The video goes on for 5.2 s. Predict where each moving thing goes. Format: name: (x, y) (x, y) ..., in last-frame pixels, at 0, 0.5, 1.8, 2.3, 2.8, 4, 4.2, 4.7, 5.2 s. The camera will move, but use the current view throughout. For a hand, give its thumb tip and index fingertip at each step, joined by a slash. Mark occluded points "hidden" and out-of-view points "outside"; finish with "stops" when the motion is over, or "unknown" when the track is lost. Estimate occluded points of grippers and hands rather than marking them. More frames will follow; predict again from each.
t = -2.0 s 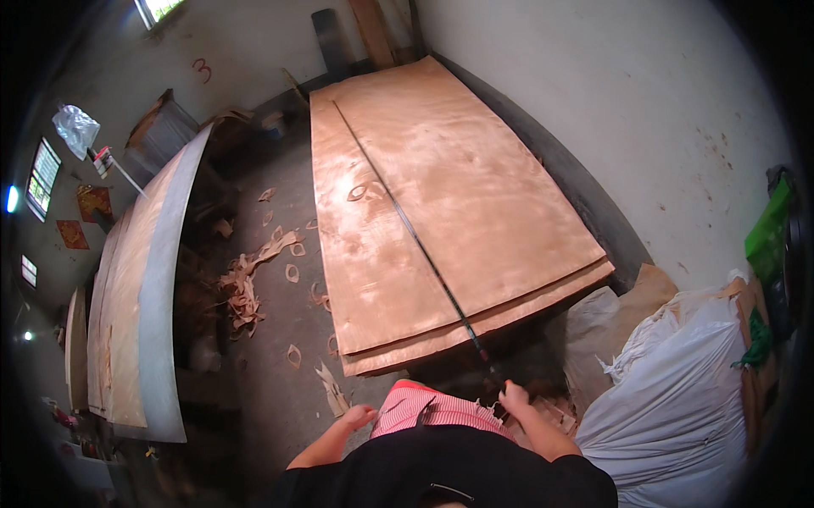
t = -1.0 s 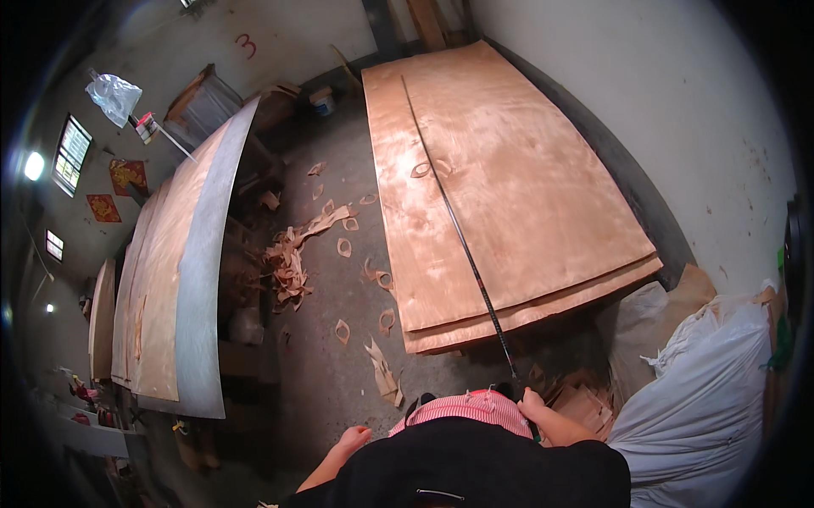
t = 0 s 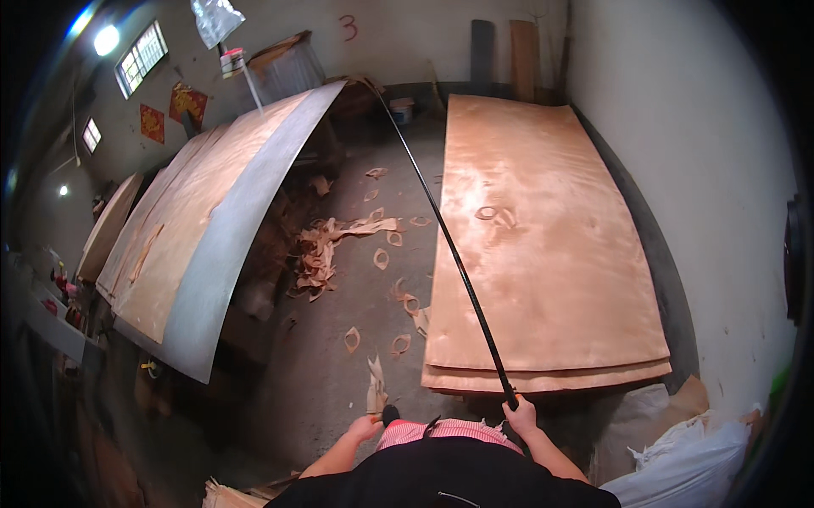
long black rod: (450, 241) (309, 218) (332, 158) (345, 175) (348, 179) (349, 165) (342, 160) (333, 164) (326, 175)
black utility knife: hidden (405, 340) (393, 211) (450, 220) (477, 230) (461, 232) (406, 224) (423, 219) (388, 220)
ring-shaped veneer scrap: (486, 213) (486, 213) (486, 213) (486, 213) (490, 227) (481, 242) (402, 248) stops
left hand: (383, 423)/(377, 420) (331, 383)/(331, 380) (364, 195)/(371, 206) (373, 190)/(378, 198) (373, 191)/(378, 199) (376, 194)/(381, 203) (376, 194)/(380, 203) (374, 196)/(381, 202) (359, 198)/(364, 207)
right hand: (504, 404)/(511, 403) (395, 353)/(401, 356) (398, 215)/(398, 213) (448, 218)/(450, 219) (474, 231)/(479, 233) (460, 235)/(461, 231) (412, 227)/(407, 223) (419, 221)/(417, 223) (383, 224)/(380, 229)

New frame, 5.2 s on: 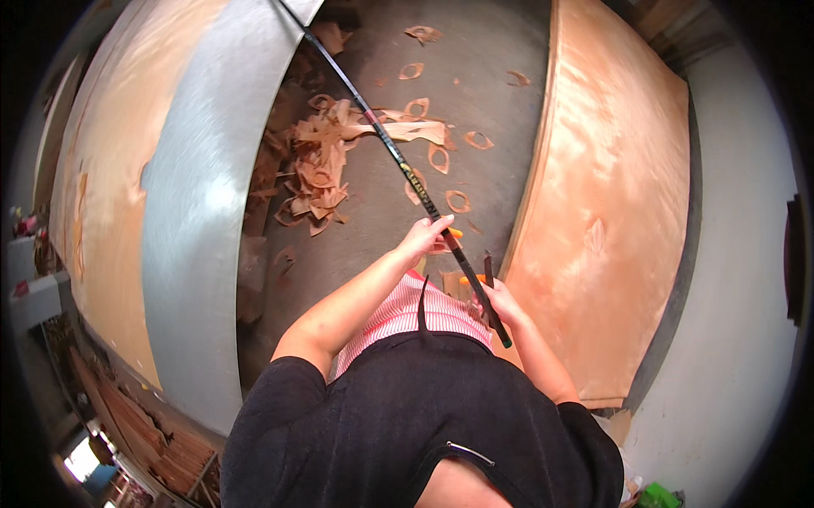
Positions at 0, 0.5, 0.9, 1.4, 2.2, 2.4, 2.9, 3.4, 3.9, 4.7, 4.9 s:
long black rod: (379, 130) (348, 134) (293, 89) (241, 86) (224, 86) (216, 85) (136, 186) (115, 205) (109, 122) stops
black utility knife: (488, 272) (450, 297) (409, 323) (339, 335) (309, 330) (289, 323) (232, 372) (270, 361) (203, 330) (105, 228) (101, 236)
large veneer sheet: (114, 165) (114, 165) (114, 165) (136, 178) (154, 195) (153, 198) (174, 173) stops
veneer offcut with leaf-shaped holes: (80, 222) (80, 222) (80, 222) (80, 222) (80, 222) (80, 222) (80, 222) (80, 222) (80, 222) (96, 235) (86, 242)
left hand: (449, 215)/(452, 226) (299, 331)/(306, 327) (184, 363)/(184, 363) (161, 383)/(167, 382) (247, 408)/(255, 411) (255, 418)/(261, 424) (208, 363)/(209, 358) (170, 367)/(163, 365) (180, 332)/(163, 323) (175, 338)/(164, 331) (174, 339)/(164, 332)
right hand: (479, 281)/(470, 282) (441, 304)/(434, 309) (403, 321)/(393, 329) (334, 329)/(326, 337) (304, 327)/(295, 327) (283, 323)/(278, 323) (231, 379)/(231, 372) (271, 370)/(268, 362) (207, 344)/(215, 348) (98, 230)/(98, 233) (95, 238)/(97, 239)

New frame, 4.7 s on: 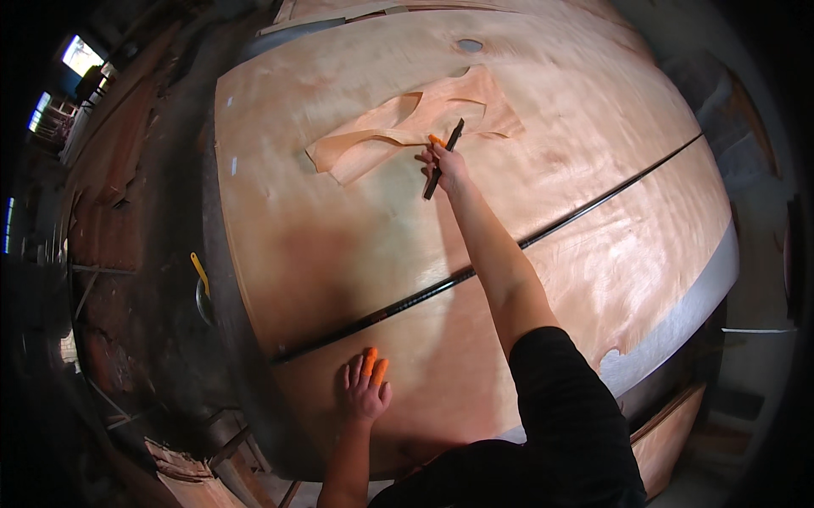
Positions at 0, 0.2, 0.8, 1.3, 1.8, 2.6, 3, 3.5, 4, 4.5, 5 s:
black utility knife: (444, 159) (460, 188) (547, 404) (542, 429) (577, 436) (619, 402) (629, 358) (632, 323) (626, 318) (627, 323) (627, 327)
veneer offcut with leaf-shaped holes: (413, 124) (424, 130) (523, 327) (545, 386) (520, 362) (633, 272) (578, 293) (583, 310) (577, 309) stops
left hand: (387, 384)/(382, 362) (387, 385)/(382, 363) (377, 373)/(372, 353) (467, 384)/(464, 362) (520, 340)/(522, 325) (619, 368)/(622, 379) (570, 356)/(574, 353) (577, 369)/(584, 355) (583, 375)/(583, 359) (582, 378)/(578, 362) (580, 373)/(574, 363)
right hand: (436, 143)/(429, 140) (452, 170)/(446, 169) (534, 408)/(534, 386) (536, 432)/(534, 424) (579, 441)/(574, 439) (619, 407)/(614, 403) (626, 364)/(617, 358) (632, 331)/(623, 329) (626, 331)/(619, 328) stops

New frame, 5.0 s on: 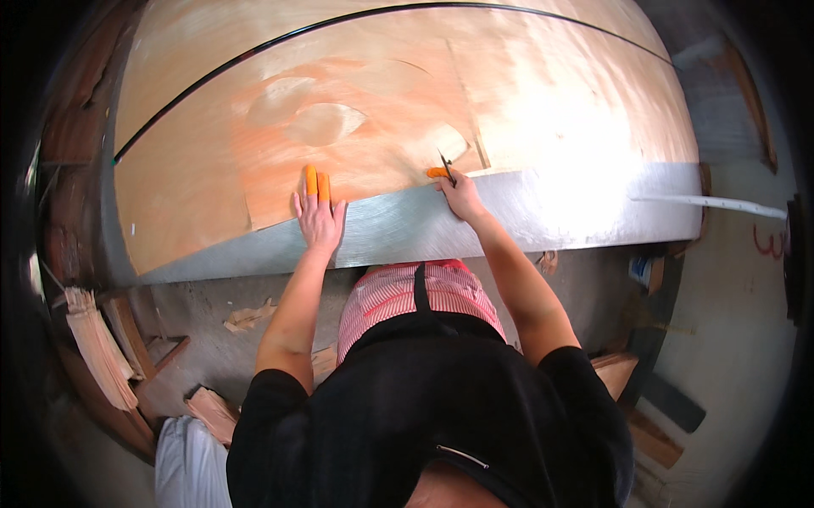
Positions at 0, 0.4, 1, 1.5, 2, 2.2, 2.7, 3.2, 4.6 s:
black utility knife: (448, 170) (403, 209) (391, 220) (361, 175) (405, 158) (427, 175) (449, 204) (463, 164) (581, 237)
veneer offcut with leaf-shaped holes: (359, 130) (351, 130) (351, 130) (351, 130) (351, 130) (351, 130) (351, 130) (354, 127) (386, 61)
left hand: (345, 201)/(323, 175) (332, 193)/(319, 171) (336, 190)/(330, 170) (350, 193)/(328, 172) (350, 195)/(329, 172) (349, 195)/(328, 171) (348, 194)/(328, 169) (348, 190)/(329, 168) (385, 218)/(361, 182)
right hand: (442, 179)/(440, 177) (415, 226)/(407, 208) (412, 243)/(400, 223) (386, 163)/(376, 166) (431, 159)/(420, 155) (457, 189)/(446, 176) (464, 228)/(462, 213) (460, 173)/(462, 157) (587, 215)/(582, 211)

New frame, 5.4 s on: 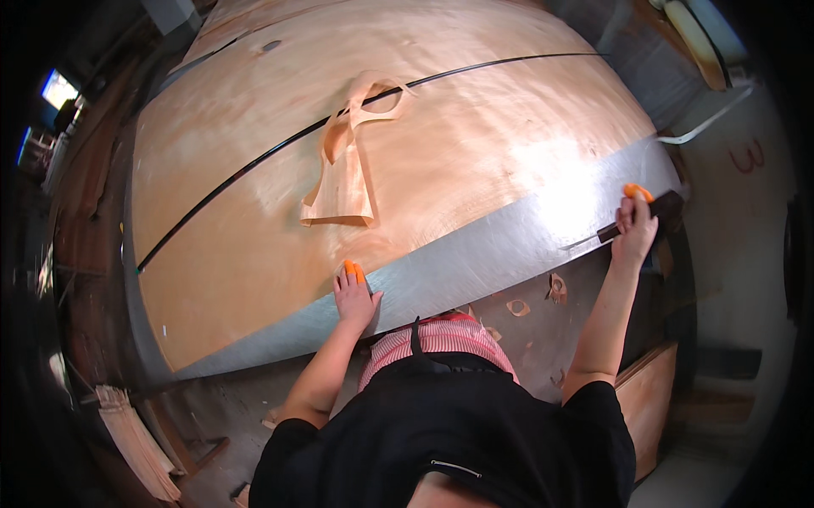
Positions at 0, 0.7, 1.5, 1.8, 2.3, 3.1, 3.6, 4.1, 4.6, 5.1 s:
black utility knife: (636, 217) (460, 251) (382, 234) (383, 233) (438, 260) (521, 260) (523, 248) (400, 233) (394, 231) (393, 231)
leaf-shaped veneer patch: hidden (380, 256) (380, 256) (380, 256) (400, 267) (490, 259) (500, 244) (375, 266) stops
curved veneer scrap: hidden hidden hidden hidden (362, 274) (446, 274) hidden hidden hidden hidden
white tape strip: (582, 243) (479, 290) (370, 248) (372, 247) (416, 275) (499, 248) (501, 235) (411, 266) stops
left hand: (380, 293)/(356, 266) (383, 286)/(358, 265) (389, 286)/(356, 269) (388, 285)/(355, 267) (371, 283)/(369, 269) (424, 314)/(421, 292) (450, 324)/(452, 313) (351, 294)/(328, 277) (360, 298)/(346, 278) (360, 298)/(346, 278)
right hand: (640, 191)/(631, 189) (466, 264)/(446, 243) (379, 244)/(378, 237) (379, 244)/(378, 237) (424, 253)/(423, 258) (507, 259)/(507, 253) (508, 246)/(508, 236) (395, 250)/(401, 238) (389, 246)/(392, 231) (389, 245)/(394, 231)

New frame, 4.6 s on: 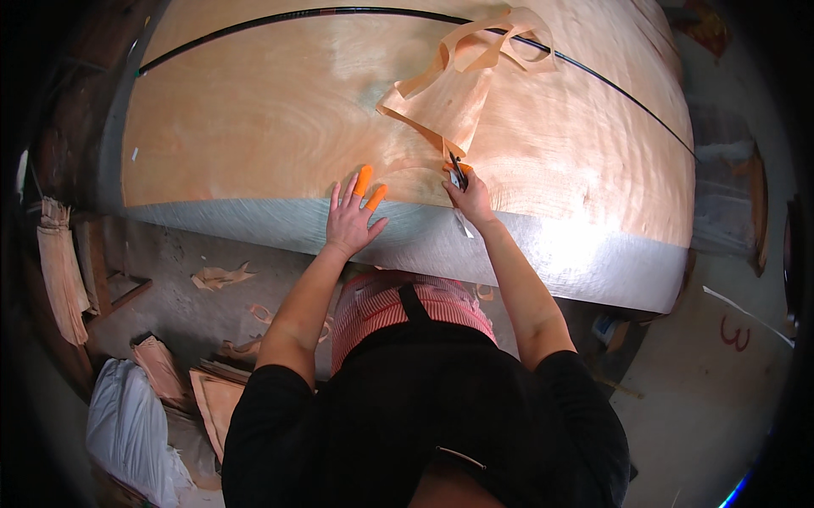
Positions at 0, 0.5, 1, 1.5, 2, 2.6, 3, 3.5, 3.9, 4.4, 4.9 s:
black utility knife: (458, 171) (457, 171) (456, 171) (527, 222) (421, 191) (435, 176) (464, 202) (451, 231) (485, 231) (478, 231) (475, 224)
veneer offcut with leaf-shaped holes: (460, 83) (460, 83) (460, 83) (487, 83) (476, 89) stops
white tape strip: (463, 221) (463, 221) (461, 220) (494, 228) (427, 224) (421, 222) (442, 199) (440, 238) (467, 251) (460, 237) (457, 230)
left hand: (386, 219)/(383, 189) (386, 218)/(383, 189) (385, 219)/(380, 190) (384, 218)/(381, 190) (386, 217)/(381, 190) (386, 216)/(384, 187) (424, 210)/(422, 194) (436, 238)/(430, 232) (435, 227)/(433, 189) (436, 226)/(431, 186) (432, 223)/(425, 184)
right hand: (445, 183)/(456, 170) (445, 182)/(456, 170) (445, 183)/(456, 172) (520, 211)/(519, 209) (417, 205)/(414, 195) (429, 183)/(423, 175) (455, 203)/(448, 195) (446, 245)/(450, 246) (471, 244)/(470, 249) (464, 241)/(463, 247) (461, 234)/(462, 240)

